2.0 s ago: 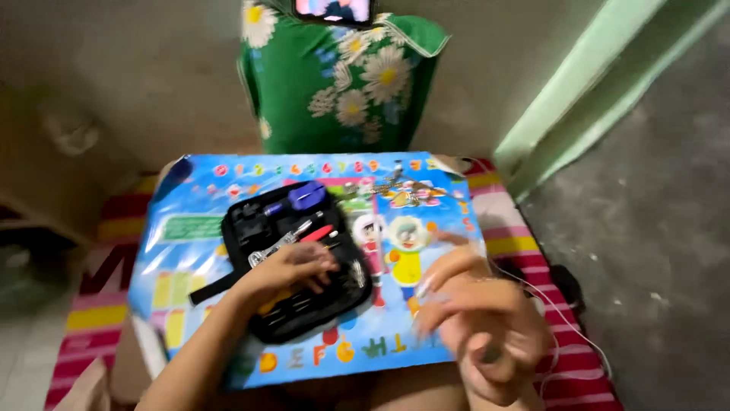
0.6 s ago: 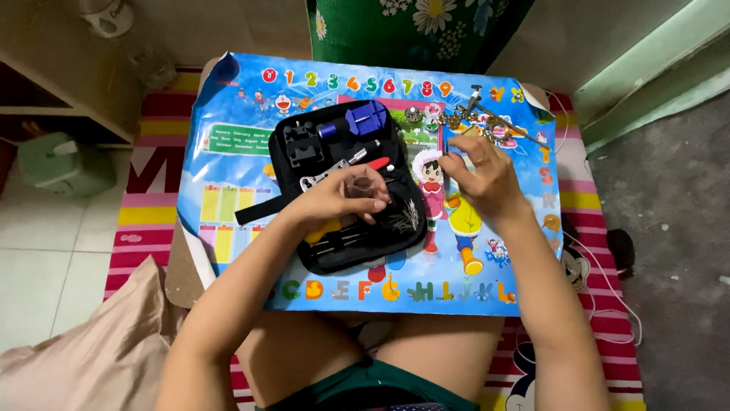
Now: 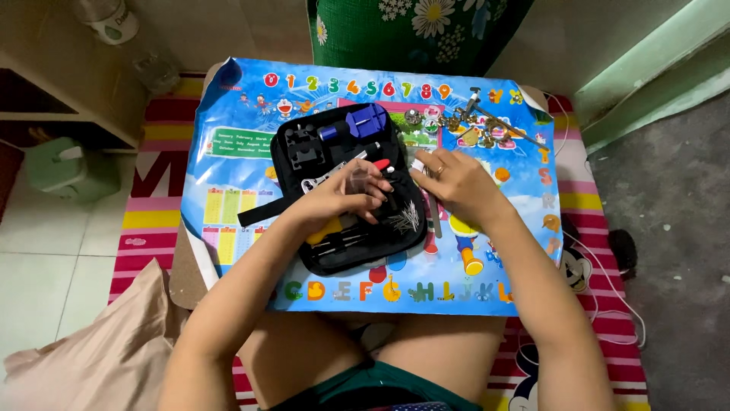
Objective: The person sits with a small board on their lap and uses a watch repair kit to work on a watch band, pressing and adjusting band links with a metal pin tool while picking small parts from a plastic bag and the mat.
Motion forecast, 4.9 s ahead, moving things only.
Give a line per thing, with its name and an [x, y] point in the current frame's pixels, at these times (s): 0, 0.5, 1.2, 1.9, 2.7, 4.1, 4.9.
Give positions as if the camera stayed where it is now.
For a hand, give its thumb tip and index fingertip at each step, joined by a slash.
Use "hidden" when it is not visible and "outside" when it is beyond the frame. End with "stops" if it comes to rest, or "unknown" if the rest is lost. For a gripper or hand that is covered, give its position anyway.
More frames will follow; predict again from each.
metal tweezers: [432, 205] [467, 169] [467, 183] [460, 193] [462, 179] [458, 185] [440, 192]
right hand: [421, 172]/[414, 170] [474, 142]/[461, 141] [439, 173]/[431, 165] [429, 184]/[426, 185] [427, 177]/[435, 174] [425, 178]/[431, 181] [411, 188]/[418, 201]

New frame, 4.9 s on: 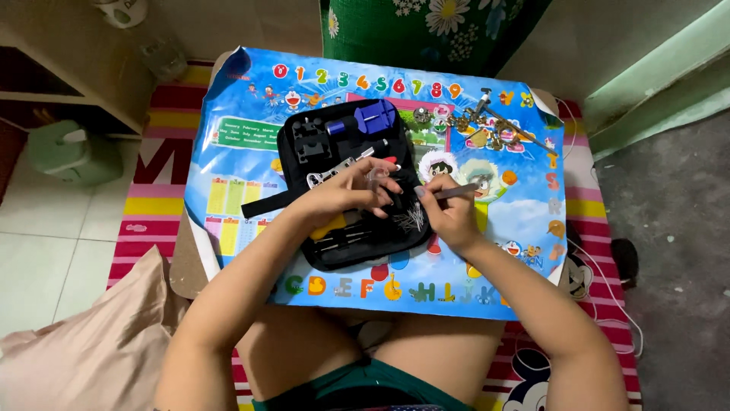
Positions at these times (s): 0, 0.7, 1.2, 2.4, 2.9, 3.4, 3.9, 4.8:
metal tweezers: [447, 193] [445, 193] [462, 201] [434, 203] [457, 197] [448, 205] [459, 193] [437, 206]
small clear plastic container: [378, 179] [380, 184] [396, 205] [383, 182] [389, 193] [392, 204] [382, 185] [376, 175]
left hand: [378, 203]/[395, 169] [381, 208]/[398, 172] [393, 225]/[410, 197] [382, 204]/[395, 169] [384, 213]/[401, 180] [388, 220]/[404, 200] [382, 202]/[398, 182] [384, 186]/[394, 171]
right hand: [418, 188]/[425, 201] [416, 191]/[423, 202] [435, 198]/[434, 203] [409, 200]/[418, 207] [424, 192]/[429, 198] [421, 208]/[424, 205] [435, 188]/[435, 185] [410, 205]/[413, 207]

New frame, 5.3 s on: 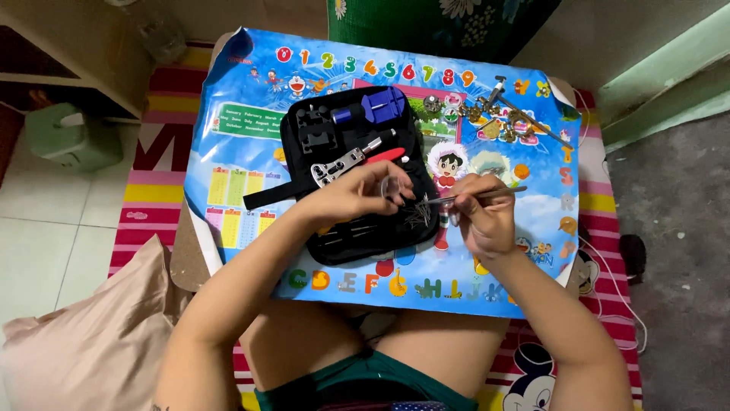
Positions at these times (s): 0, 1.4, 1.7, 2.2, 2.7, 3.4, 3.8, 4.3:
metal tweezers: [473, 195] [457, 199] [460, 202] [473, 196] [469, 182] [468, 184] [469, 179] [448, 198]
small clear plastic container: [390, 187] [382, 183] [384, 185] [392, 192] [388, 192] [385, 186] [371, 175] [372, 176]
left hand: [395, 207]/[408, 185] [399, 195]/[407, 183] [401, 199]/[406, 186] [406, 211]/[410, 198] [403, 212]/[406, 198] [404, 204]/[408, 193] [394, 178]/[392, 174] [388, 178]/[397, 164]
right hand: [459, 195]/[465, 196] [426, 203]/[431, 208] [421, 206]/[428, 208] [455, 196]/[457, 202] [457, 177]/[453, 176] [452, 178]/[452, 183] [449, 177]/[452, 181] [422, 206]/[423, 206]

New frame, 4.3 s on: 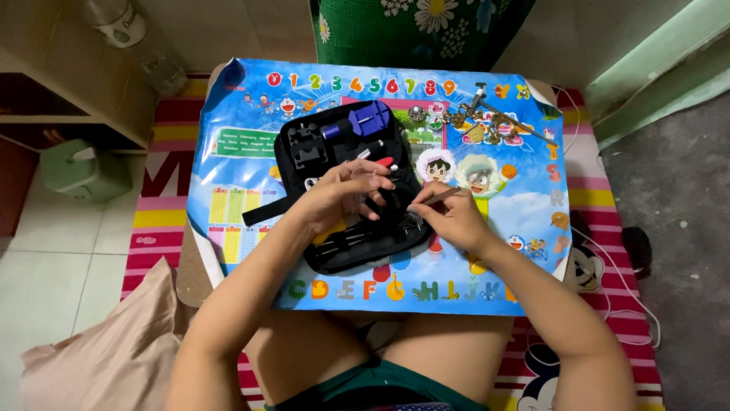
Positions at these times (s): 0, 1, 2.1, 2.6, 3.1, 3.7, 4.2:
metal tweezers: [437, 199] [454, 194] [437, 203] [462, 195] [451, 198] [440, 204] [455, 196]
small clear plastic container: [362, 183] [384, 211] [365, 188] [384, 209] [385, 213] [367, 192] [370, 196]
left hand: [376, 183]/[385, 169] [395, 226]/[404, 208] [385, 198]/[389, 184] [397, 225]/[405, 208] [397, 229]/[407, 212] [387, 203]/[391, 191] [391, 207]/[394, 195]
right hand: [412, 208]/[414, 208] [434, 190]/[438, 196] [417, 204]/[417, 208] [451, 193]/[452, 198] [433, 201]/[436, 199] [416, 208]/[417, 211] [426, 203]/[426, 206]

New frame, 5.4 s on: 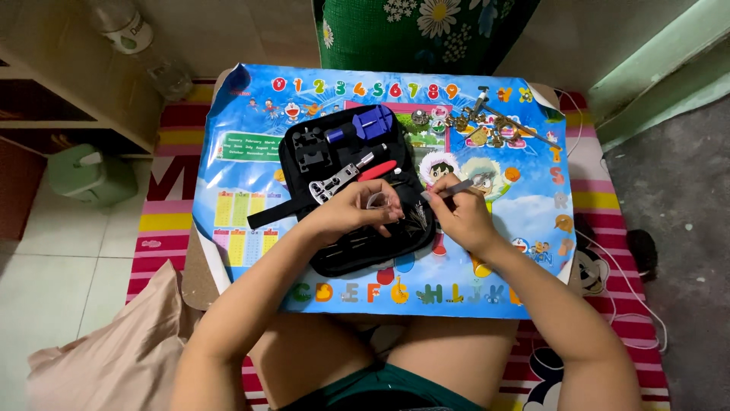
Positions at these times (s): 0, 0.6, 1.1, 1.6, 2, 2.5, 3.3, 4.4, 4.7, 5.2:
metal tweezers: [448, 192] [462, 186] [451, 196] [474, 124] hidden hidden [453, 205] [425, 225] [425, 223] [457, 179]
small clear plastic container: [378, 203] [382, 208] [388, 218] [372, 186] [371, 191] [372, 193] [372, 195] [372, 194] [372, 195] [368, 187]
left hand: [397, 217]/[400, 205] [397, 223]/[401, 211] [398, 233]/[409, 223] [389, 192]/[397, 192] [388, 206]/[392, 205] [389, 208]/[395, 205] [393, 212]/[399, 203] [392, 211]/[398, 202] [393, 212]/[399, 203] [390, 200]/[392, 197]
right hand: [429, 193]/[432, 199] [444, 181]/[444, 188] [435, 197]/[436, 200] [448, 127]/[445, 152] outside outside [440, 201]/[419, 202] [405, 217]/[406, 211] [403, 215]/[404, 208] [435, 176]/[437, 174]

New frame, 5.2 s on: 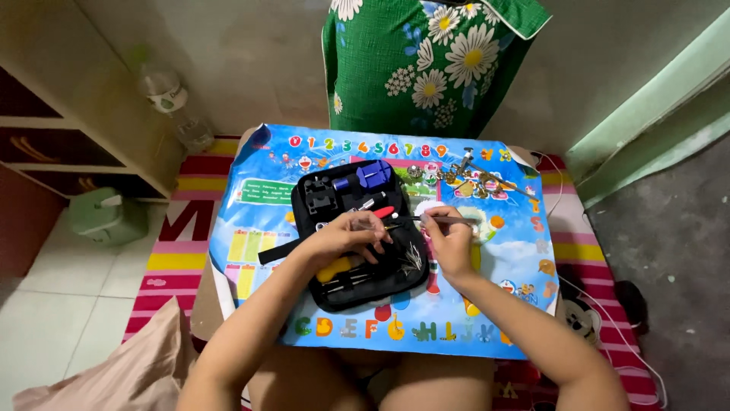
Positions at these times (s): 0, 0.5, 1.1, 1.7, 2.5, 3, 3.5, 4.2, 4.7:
metal tweezers: [443, 219] [443, 224] [437, 227] [448, 242] [436, 230] [433, 232] [432, 239] [447, 253] [441, 235]
small clear plastic container: [363, 224] [361, 220] [366, 228] [384, 255] [368, 236] [369, 239] [372, 242] [385, 261] [379, 254]
left hand: [382, 236]/[384, 233] [382, 235]/[381, 229] [387, 243]/[388, 235] [401, 271]/[405, 263] [384, 248]/[389, 240] [387, 252]/[391, 244] [389, 255]/[394, 246] [397, 280]/[406, 268] [395, 271]/[401, 261]
right hand: [423, 216]/[425, 215] [417, 225]/[420, 229] [416, 231]/[422, 227] [428, 239]/[431, 239] [418, 234]/[421, 234] [417, 237]/[419, 237] [418, 237]/[420, 239] [418, 256]/[428, 256] [420, 231]/[420, 236]

